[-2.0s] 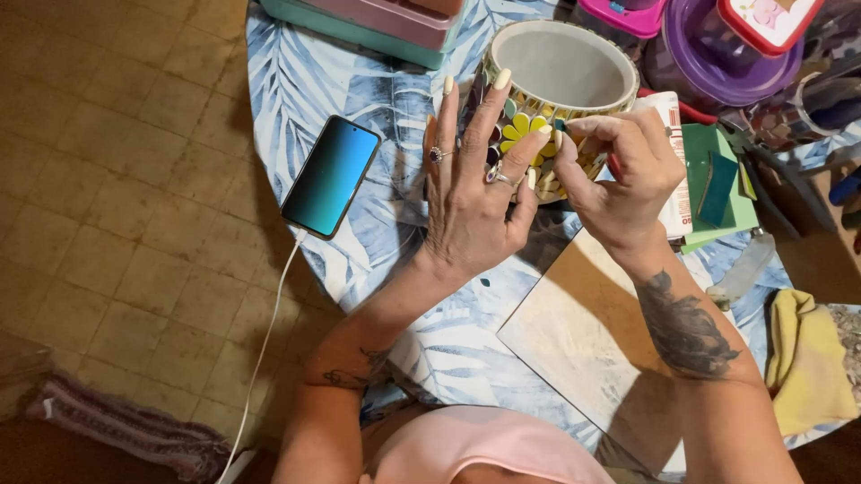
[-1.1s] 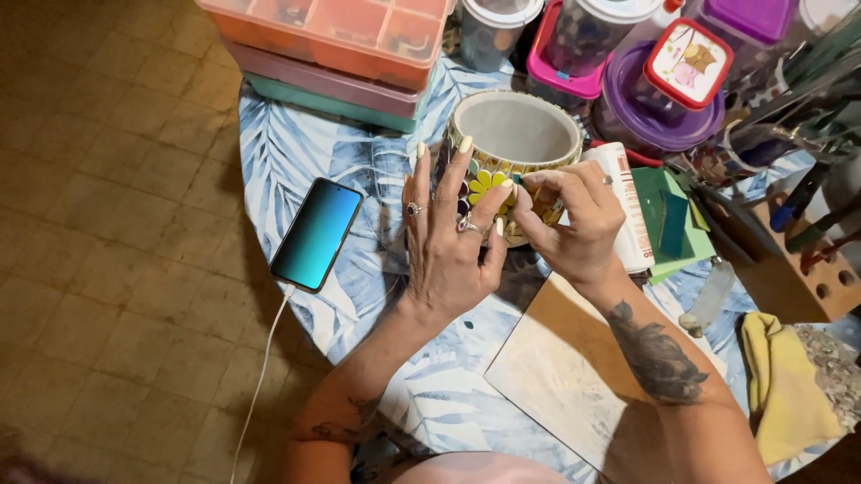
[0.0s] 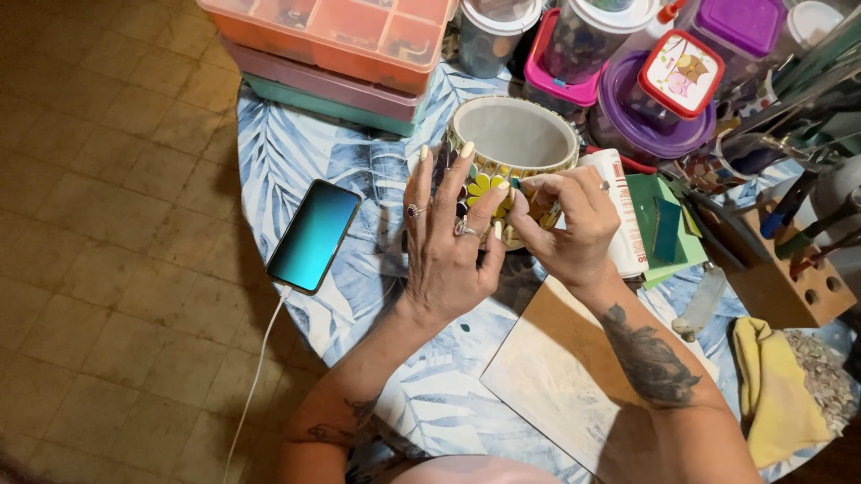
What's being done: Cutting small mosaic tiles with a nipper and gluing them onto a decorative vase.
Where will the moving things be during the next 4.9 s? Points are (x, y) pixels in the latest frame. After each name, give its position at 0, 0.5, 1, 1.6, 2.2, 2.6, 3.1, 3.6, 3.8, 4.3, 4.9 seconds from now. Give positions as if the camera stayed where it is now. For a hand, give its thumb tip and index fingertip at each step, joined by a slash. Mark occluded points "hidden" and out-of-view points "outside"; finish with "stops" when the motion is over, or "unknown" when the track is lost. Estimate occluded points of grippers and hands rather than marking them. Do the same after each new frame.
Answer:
left hand: (491, 225)/(505, 191) (491, 222)/(507, 189) (485, 213)/(497, 189) (503, 188)/(505, 175) (504, 186)/(509, 177) (497, 172)/(503, 177) (501, 180)/(501, 178) (500, 186)/(502, 180) (502, 186)/(505, 183) (495, 187)/(500, 185) (501, 190)/(489, 163)

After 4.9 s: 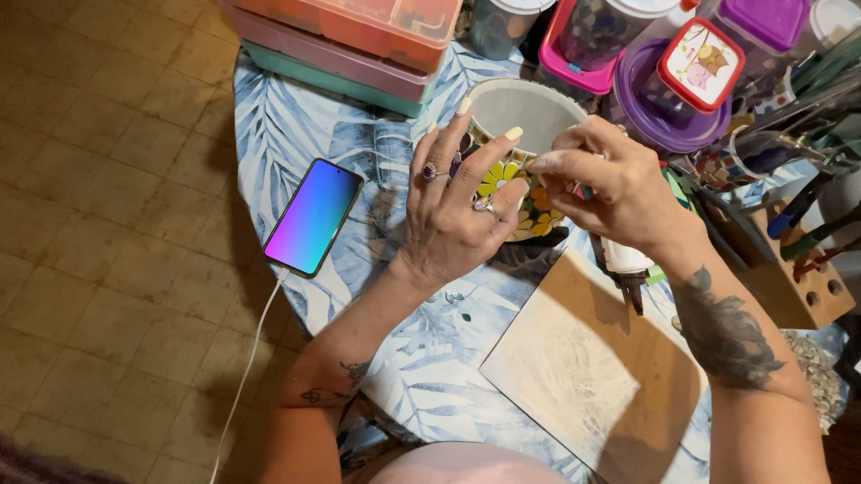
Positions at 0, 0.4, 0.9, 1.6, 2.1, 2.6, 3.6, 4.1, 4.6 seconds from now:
left hand: (517, 179)/(508, 150) (518, 181)/(515, 172) (499, 182)/(511, 176) (500, 184)/(518, 167) (500, 182)/(513, 168) (491, 184)/(511, 168) (470, 166)/(490, 153) (492, 207)/(513, 195) (498, 341)/(511, 326)
right hand: (547, 181)/(535, 163) (545, 176)/(540, 161) (542, 178)/(541, 163) (547, 185)/(544, 173) (537, 180)/(547, 169) (533, 182)/(547, 167) (523, 232)/(530, 225) (519, 269)/(536, 269) (529, 273)/(536, 276)

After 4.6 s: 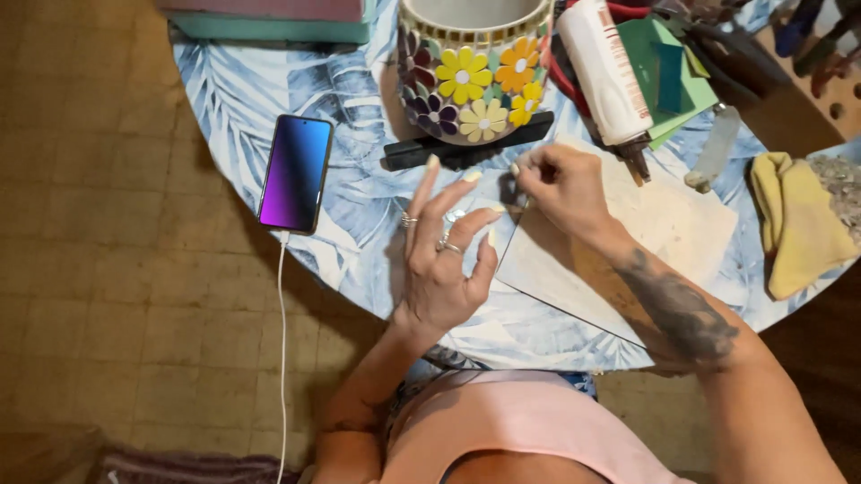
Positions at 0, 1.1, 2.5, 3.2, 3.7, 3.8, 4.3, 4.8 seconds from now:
small dark green mosaic tile: hidden (581, 236) hidden hidden (581, 237) (582, 239) (583, 247) (583, 254)
left hand: (488, 231)/(495, 212) (579, 251)/(587, 232) (575, 234)/(581, 221) (579, 244)/(590, 230) (584, 256)/(585, 221) (579, 260)/(577, 220) (560, 354)/(559, 307) (564, 372)/(560, 311)
right hand: (518, 168)/(526, 169) (581, 236)/(578, 244) (576, 225)/(577, 230) (583, 239)/(589, 258) (586, 232)/(591, 260) (586, 231)/(590, 261) (551, 219)/(559, 219) (630, 320)/(632, 322)

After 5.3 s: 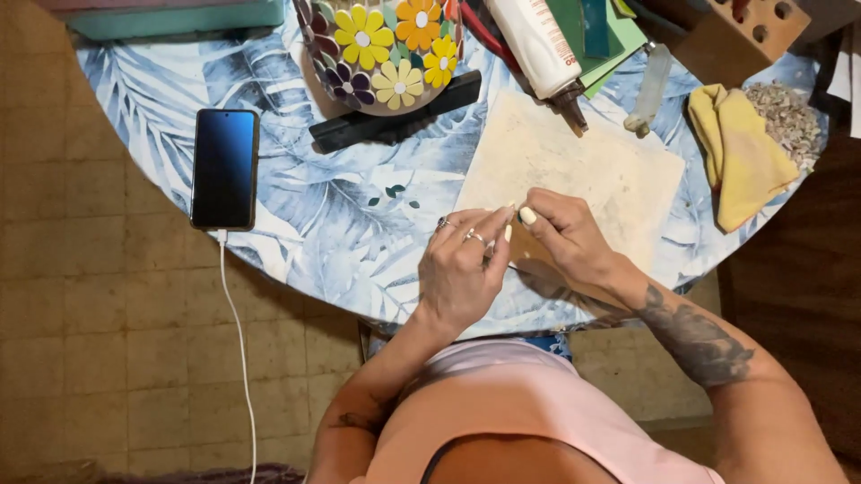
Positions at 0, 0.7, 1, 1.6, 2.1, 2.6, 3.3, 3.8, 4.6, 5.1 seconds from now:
left hand: (503, 233)/(513, 208) (505, 227)/(508, 216) (501, 227)/(506, 216) (504, 233)/(505, 218) (511, 314)/(501, 265) (511, 325)/(500, 266) (507, 339)/(500, 265) (506, 341)/(499, 265) (517, 339)/(504, 262) (516, 338)/(502, 264)
right hand: (525, 216)/(531, 233) (518, 213)/(526, 236) (518, 214)/(521, 237) (517, 211)/(524, 239) (481, 182)/(492, 181) (479, 197)/(491, 194) (463, 191)/(481, 191) (455, 194)/(468, 187) (560, 234)/(566, 247) (501, 240)/(517, 237)

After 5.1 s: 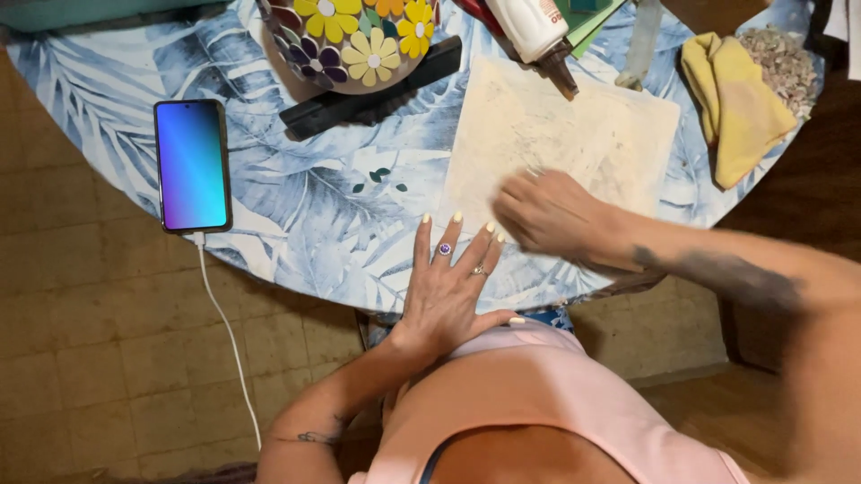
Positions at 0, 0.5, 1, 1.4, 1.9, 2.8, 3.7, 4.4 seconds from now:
small dark green mosaic tile: hidden hidden (526, 198) (518, 189) (512, 195) hidden (511, 200) (511, 183)
left hand: (519, 318)/(498, 242) (520, 321)/(498, 244) (499, 219)/(508, 178) (508, 215)/(516, 170) (498, 207)/(517, 168) (438, 199)/(441, 166) (487, 224)/(495, 191) (478, 210)/(500, 190)
right hand: (495, 217)/(511, 212) (577, 230)/(588, 230) (532, 198)/(528, 216) (525, 181)/(514, 203) (524, 186)/(509, 209) (487, 245)/(484, 233) (512, 205)/(551, 173) (511, 186)/(522, 164)

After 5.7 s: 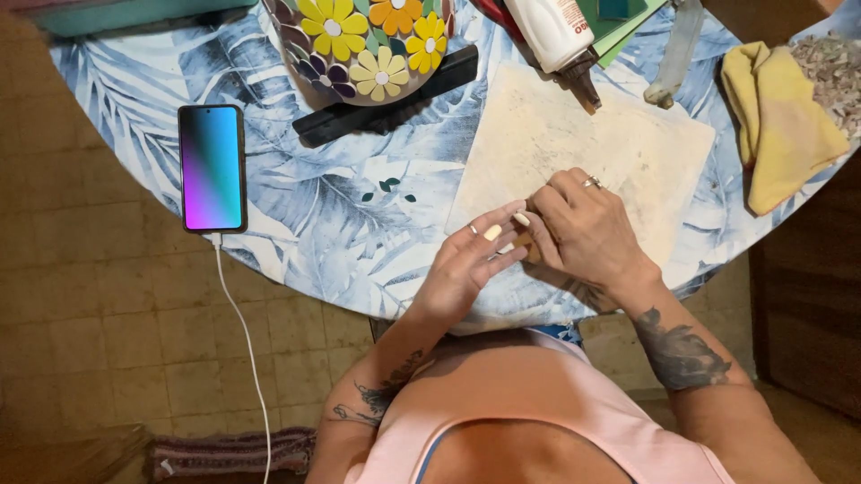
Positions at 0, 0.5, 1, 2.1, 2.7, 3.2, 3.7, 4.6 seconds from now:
small dark green mosaic tile: hidden (512, 225) (509, 229) (516, 226) hidden hidden hidden (532, 248)
left hand: (495, 235)/(519, 202) (506, 243)/(512, 209) (501, 241)/(509, 216) (494, 248)/(502, 220) (507, 314)/(488, 252) (508, 325)/(490, 250) (521, 290)/(512, 242) (524, 259)/(527, 246)
right hand: (526, 213)/(546, 213) (513, 219)/(518, 255) (510, 223)/(519, 254) (519, 221)/(528, 250) (485, 204)/(497, 199) (462, 187)/(472, 186) (592, 242)/(596, 248) (535, 246)/(546, 269)

